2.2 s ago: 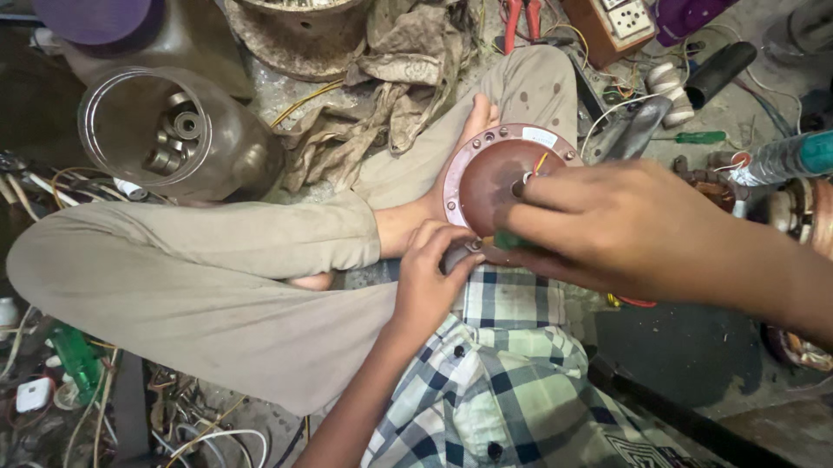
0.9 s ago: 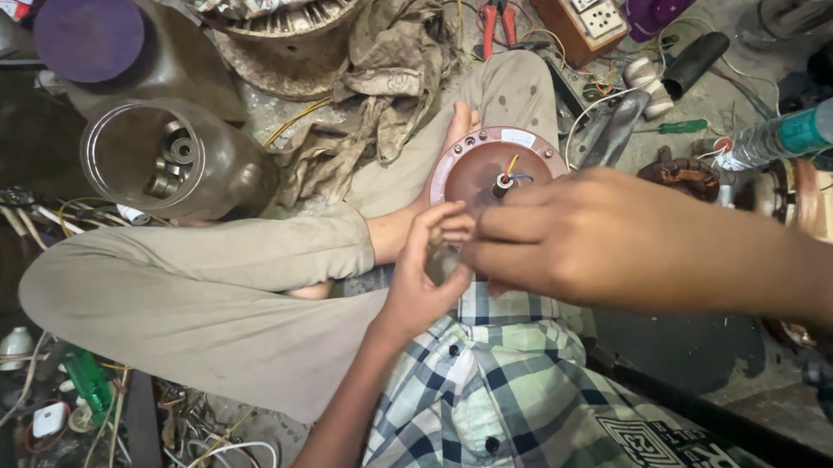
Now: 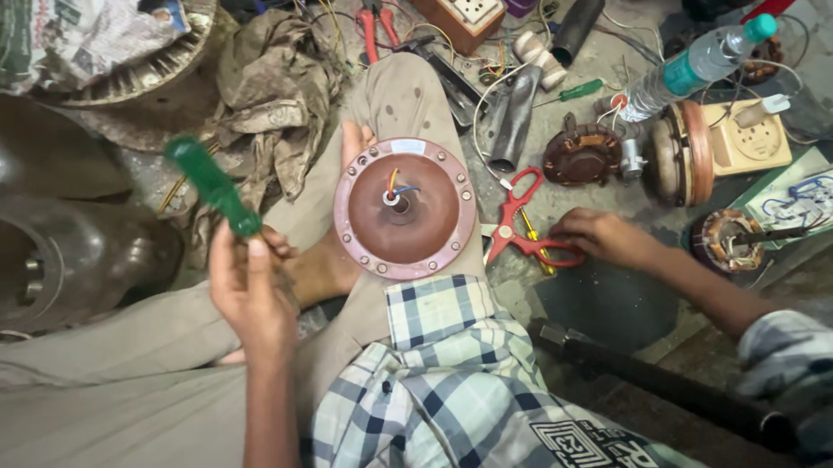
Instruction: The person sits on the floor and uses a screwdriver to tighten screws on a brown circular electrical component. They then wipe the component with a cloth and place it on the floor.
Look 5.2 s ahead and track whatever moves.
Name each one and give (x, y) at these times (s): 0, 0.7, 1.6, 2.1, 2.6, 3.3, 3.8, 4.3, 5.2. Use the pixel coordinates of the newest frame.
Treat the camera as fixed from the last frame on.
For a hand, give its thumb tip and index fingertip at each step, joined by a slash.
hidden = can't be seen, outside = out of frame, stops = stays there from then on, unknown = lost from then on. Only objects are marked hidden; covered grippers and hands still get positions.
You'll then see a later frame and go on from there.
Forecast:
green-handled screwdriver: (232, 208) (266, 203) (320, 213) (320, 161) (311, 163) (312, 159) (312, 157) (408, 102) (413, 116)
brown round fan motor housing: (405, 208) (405, 208) (414, 211) (383, 230) (378, 233) (385, 221) (386, 221) (369, 236) (377, 233)
small metal screw: hidden hidden hidden (437, 217) (384, 169) stops
left hand: (260, 242)/(246, 212) (271, 224)/(264, 204) (342, 228)/(339, 215) (332, 178)/(332, 157) (326, 178)/(329, 155) (330, 174)/(328, 160) (328, 171)/(326, 156) (394, 140)/(405, 123) (402, 161)/(408, 149)
right hand: (571, 246)/(554, 232) (555, 245)/(549, 235) (456, 140)/(452, 132) (459, 212)/(451, 208) (411, 162)/(396, 158) (405, 170)/(401, 158) (447, 160)/(418, 157) (407, 100)/(411, 49) (415, 119)/(418, 70)

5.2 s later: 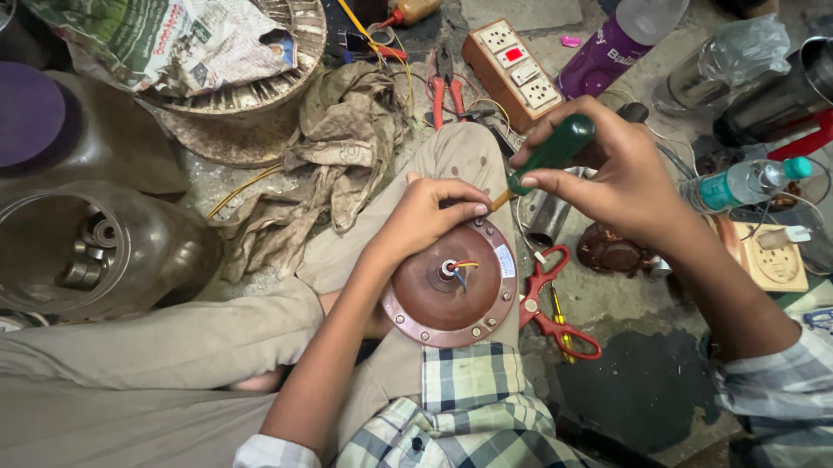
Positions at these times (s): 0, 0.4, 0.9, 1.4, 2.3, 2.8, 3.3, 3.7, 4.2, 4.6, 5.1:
green-handled screwdriver: (527, 177) (523, 182) (508, 176) (518, 193) (504, 203) (499, 200) (497, 202) (494, 202) (494, 198) (499, 196) (507, 195)
left hand: (480, 212)/(486, 201) (480, 216)/(486, 209) (487, 211)/(495, 149) (495, 212)/(498, 161) (471, 211)/(498, 184) (485, 209)/(497, 192) (484, 210)/(500, 192) (484, 211)/(498, 193) (484, 209)/(495, 191) (488, 210)/(499, 189) (486, 210)/(501, 194)
right hand: (529, 180)/(542, 138) (512, 209)/(510, 120) (496, 196)/(499, 120) (520, 179)/(556, 138) (551, 196)/(494, 173) (555, 198)/(496, 186) (543, 206)/(494, 189) (539, 213)/(489, 191) (541, 204)/(486, 182) (508, 208)/(499, 175) (521, 199)/(496, 171)

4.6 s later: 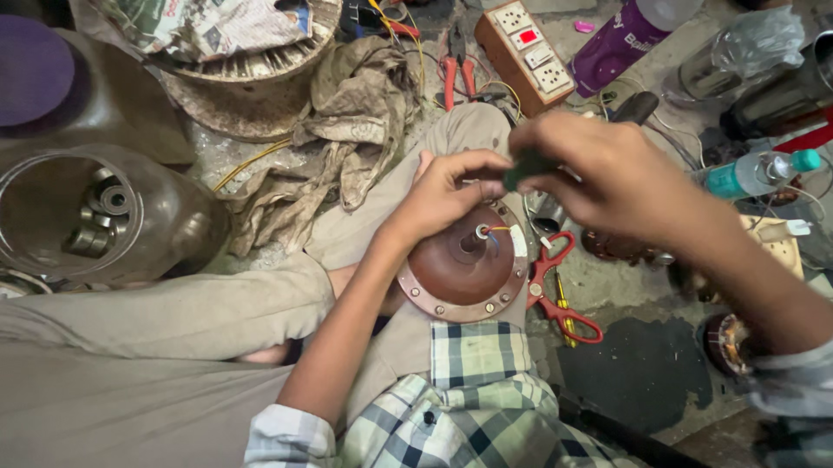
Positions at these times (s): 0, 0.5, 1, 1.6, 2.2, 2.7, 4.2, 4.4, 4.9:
green-handled screwdriver: (521, 173) (531, 170) (529, 166) (545, 185) (528, 182) (541, 186) (496, 157) (521, 160) (503, 160)
left hand: (500, 190)/(513, 169) (498, 190)/(514, 175) (506, 188)/(520, 173) (478, 184)/(477, 178) (477, 186)/(480, 186) (480, 188)/(479, 197) (475, 181)/(477, 185) (479, 180)/(479, 187) (484, 188)/(481, 181)
right hand: (529, 185)/(523, 151) (544, 176)/(523, 145) (521, 161)/(552, 115) (594, 186)/(567, 167) (589, 176)/(568, 164) (580, 195)/(565, 173) (528, 165)/(511, 143) (554, 162)/(561, 157) (477, 152)/(465, 107)

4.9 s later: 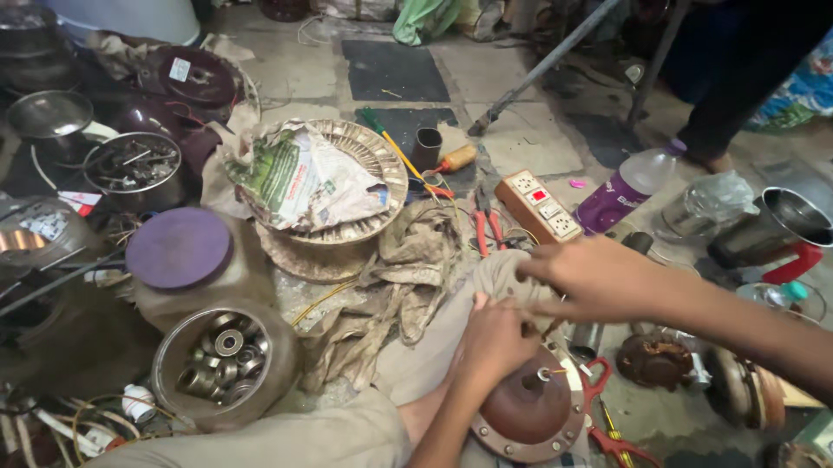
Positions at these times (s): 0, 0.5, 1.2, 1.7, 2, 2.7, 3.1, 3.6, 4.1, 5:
green-handled screwdriver: (560, 316) (580, 303) (579, 310) (578, 315) (596, 313) (586, 322) (585, 320) (593, 309) (597, 312) (593, 317)
left hand: (535, 332)/(531, 325) (556, 352)/(535, 336) (550, 348)/(536, 336) (555, 348)/(534, 340) (556, 349)/(534, 338) (552, 349)/(534, 340) (553, 351)/(536, 343) (544, 337)/(549, 325) (556, 332)/(556, 327) (564, 341)/(561, 329)
right hand: (538, 309)/(522, 273) (564, 253)/(559, 273) (559, 256)/(549, 267) (588, 303)/(580, 282) (584, 312)/(585, 272) (582, 316)/(581, 284) (582, 326)/(575, 300) (593, 310)/(590, 267) (605, 321)/(590, 282) (601, 316)/(597, 287)

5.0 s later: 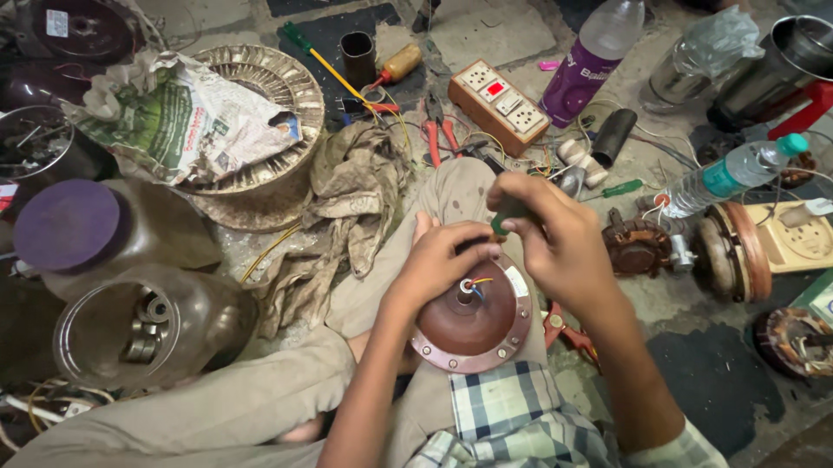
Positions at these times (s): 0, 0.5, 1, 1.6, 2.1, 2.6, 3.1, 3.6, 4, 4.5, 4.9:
green-handled screwdriver: (502, 222) (504, 213) (501, 217) (549, 217) (506, 214) (493, 217) (509, 206) (511, 204) (478, 238) (482, 243) (500, 236)
left hand: (495, 251)/(495, 238) (490, 248)/(497, 240) (485, 245)/(490, 242) (461, 247)/(480, 240) (462, 248)/(482, 243) (464, 247)/(478, 247) (465, 244)/(478, 244) (471, 243)/(479, 242) (467, 252)/(466, 240) (465, 253)/(464, 242) (464, 256)/(462, 247)
right hand: (515, 219)/(500, 186) (507, 227)/(494, 184) (517, 213)/(510, 205) (565, 195)/(580, 183) (510, 220)/(494, 191) (492, 239)/(465, 205) (516, 207)/(499, 175) (506, 205)/(508, 172) (488, 229)/(468, 219) (512, 219)/(518, 211) (521, 231)/(532, 211)

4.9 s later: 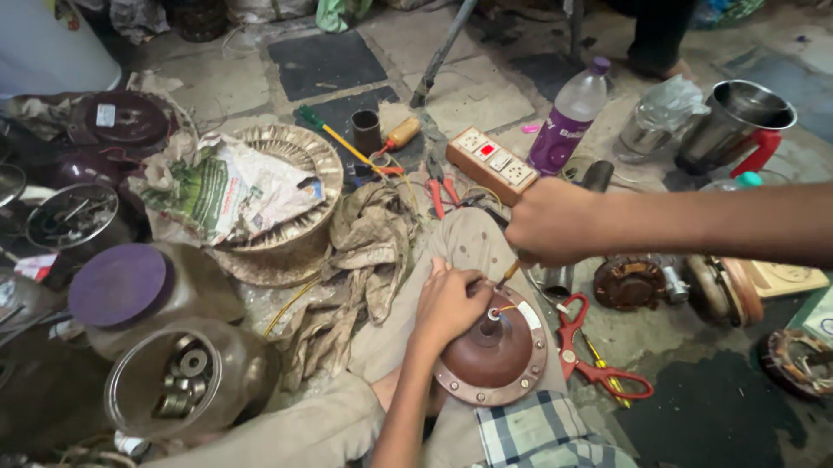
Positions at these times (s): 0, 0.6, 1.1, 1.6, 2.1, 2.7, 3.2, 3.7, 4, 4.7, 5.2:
green-handled screwdriver: (518, 264) (527, 219) (526, 246) (594, 314) (542, 235) (459, 202) (446, 216) (435, 229) (436, 220) (434, 227) hidden
brown round fan motor housing: (488, 346) (490, 330) (499, 327) (503, 320) (486, 326) (478, 334) stops
left hand: (487, 287)/(483, 280) (497, 328)/(488, 300) (522, 301)/(517, 284) (515, 305)/(515, 285) (486, 321)/(480, 303) (432, 286)/(442, 272) (432, 296)/(452, 272) (431, 292)/(447, 271) (430, 291)/(435, 267) (440, 289)/(447, 275) (441, 292)/(448, 284)
right hand: (537, 257)/(544, 239) (529, 247)/(522, 241) (525, 280)/(512, 272) (584, 347)/(575, 342) (555, 234)/(553, 200) (483, 141)/(458, 169) (453, 180)/(448, 188) (447, 204)/(430, 218) (457, 213)/(446, 223) (462, 169)/(458, 216) (432, 220)/(434, 245)

